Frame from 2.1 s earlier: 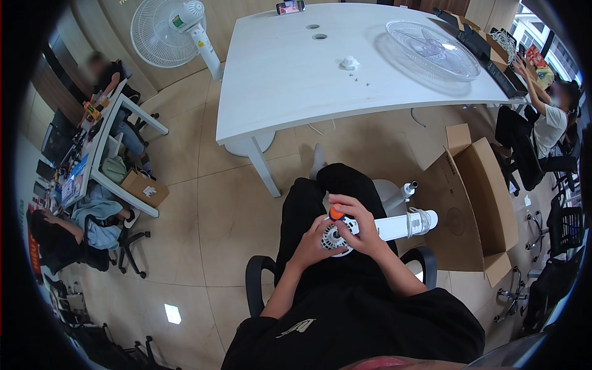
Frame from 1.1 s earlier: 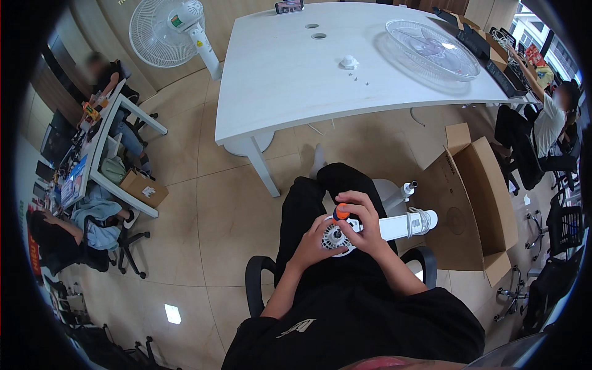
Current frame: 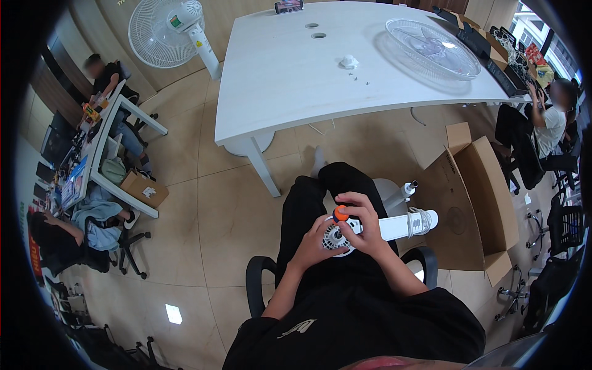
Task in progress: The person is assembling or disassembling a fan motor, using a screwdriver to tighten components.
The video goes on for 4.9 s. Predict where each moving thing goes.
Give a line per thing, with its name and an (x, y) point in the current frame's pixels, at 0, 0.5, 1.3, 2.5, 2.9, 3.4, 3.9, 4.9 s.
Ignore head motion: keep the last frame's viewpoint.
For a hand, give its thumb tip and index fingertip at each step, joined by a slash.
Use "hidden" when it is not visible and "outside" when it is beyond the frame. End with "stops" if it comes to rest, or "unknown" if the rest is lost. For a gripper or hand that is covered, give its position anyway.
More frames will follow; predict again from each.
orange and blue screwdriver: (339, 215) (343, 218) (340, 215) (340, 214) (338, 214) (340, 217) (341, 212) (368, 200)
right hand: (339, 221)/(341, 209) (337, 223)/(341, 208) (341, 221)/(338, 207) (337, 223)/(338, 205) (336, 224)/(339, 200) (338, 225)/(337, 204) (336, 223)/(340, 199) (363, 204)/(374, 178)

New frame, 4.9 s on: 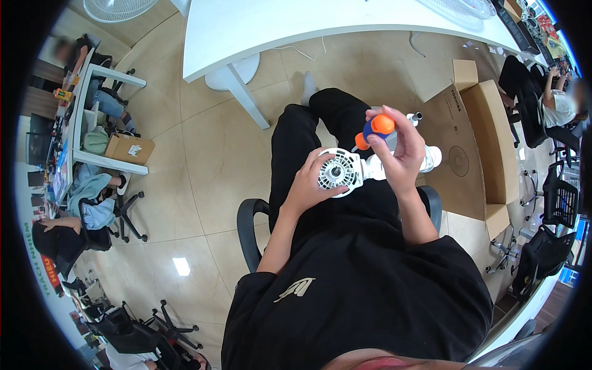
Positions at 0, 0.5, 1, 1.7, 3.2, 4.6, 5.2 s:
orange and blue screwdriver: (372, 133) (389, 83) (382, 4) (380, 52) (402, 194) (375, 184) (372, 182)
left hand: (345, 189)/(333, 157) (344, 192)/(333, 159) (346, 193)/(335, 161) (347, 189)/(333, 158) (337, 180)/(335, 154) unknown
right hand: (366, 138)/(379, 108) (371, 76)/(378, 63) (373, 9)/outside (365, 57)/(365, 37) (405, 182)/(400, 171) (370, 182)/(376, 174) (364, 181)/(372, 171)

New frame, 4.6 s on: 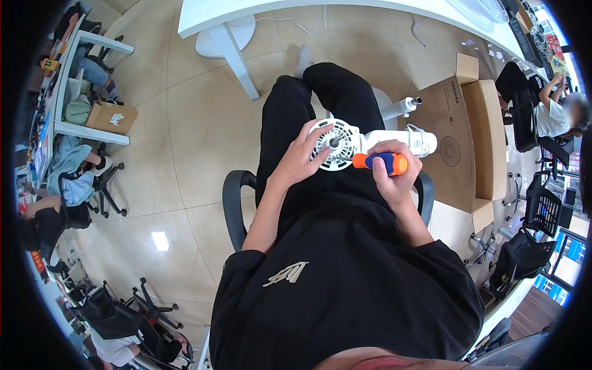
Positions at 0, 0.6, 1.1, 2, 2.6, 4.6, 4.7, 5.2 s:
orange and blue screwdriver: (375, 162) (372, 160) (371, 159) (370, 158) (355, 146) (330, 145) (332, 145) (335, 144)
right hand: (370, 159)/(376, 151) (364, 158)/(373, 148) (362, 158)/(372, 148) (360, 155)/(370, 147) (343, 150)/(358, 130) (329, 160)/(328, 148) stops

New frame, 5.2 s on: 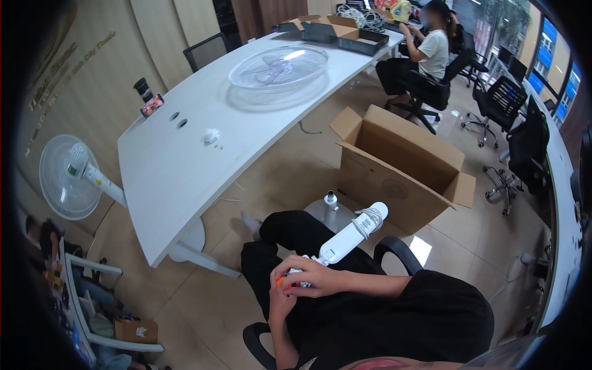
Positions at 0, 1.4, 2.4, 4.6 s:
orange and blue screwdriver: (282, 283) (311, 273) (282, 281) (286, 283)
white fan motor with neck: (331, 253) (350, 252) (314, 258) hidden
left hand: (300, 282)/(287, 267) (312, 270)/(306, 255) (287, 284)/(280, 269) unknown
right hand: (288, 292)/(279, 288) (314, 282)/(307, 275) (288, 289)/(281, 281) (295, 287)/(283, 282)

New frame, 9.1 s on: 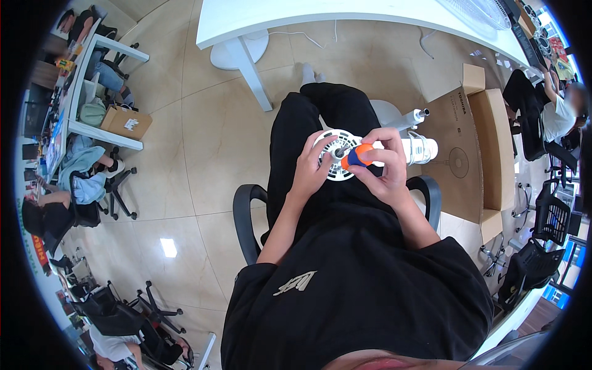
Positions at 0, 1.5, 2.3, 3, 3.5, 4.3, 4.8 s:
orange and blue screwdriver: (355, 157) (354, 159) (370, 157) (394, 164) (390, 161) (357, 157) (350, 155)
white fan motor with neck: (373, 153) hidden (384, 159) (397, 172) (395, 168) (378, 152) (372, 150)
right hand: (348, 170)/(359, 154) (353, 172)/(358, 155) (356, 170)/(370, 158) (384, 175)/(398, 159) (373, 173)/(389, 159) (360, 169)/(356, 158) (345, 168)/(348, 153)

